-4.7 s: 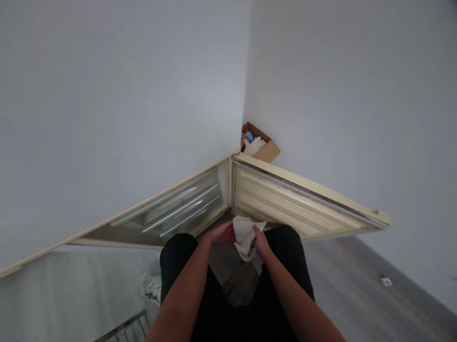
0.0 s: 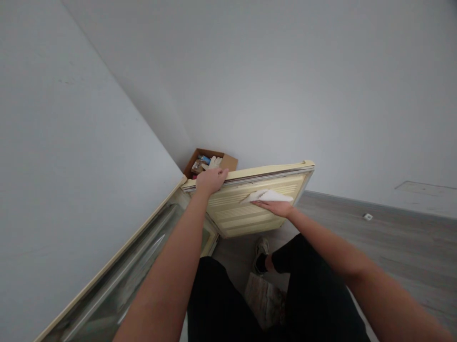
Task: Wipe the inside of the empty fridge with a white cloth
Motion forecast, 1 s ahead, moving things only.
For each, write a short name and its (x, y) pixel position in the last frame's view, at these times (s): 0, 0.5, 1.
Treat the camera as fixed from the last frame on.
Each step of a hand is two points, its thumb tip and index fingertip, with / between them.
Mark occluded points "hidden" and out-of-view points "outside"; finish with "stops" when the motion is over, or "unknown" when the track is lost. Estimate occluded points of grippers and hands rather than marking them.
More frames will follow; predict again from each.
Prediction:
white cloth: (270, 197) (225, 202) (253, 200)
right hand: (263, 207)/(250, 202) (226, 205)/(221, 212) (249, 213)/(237, 210)

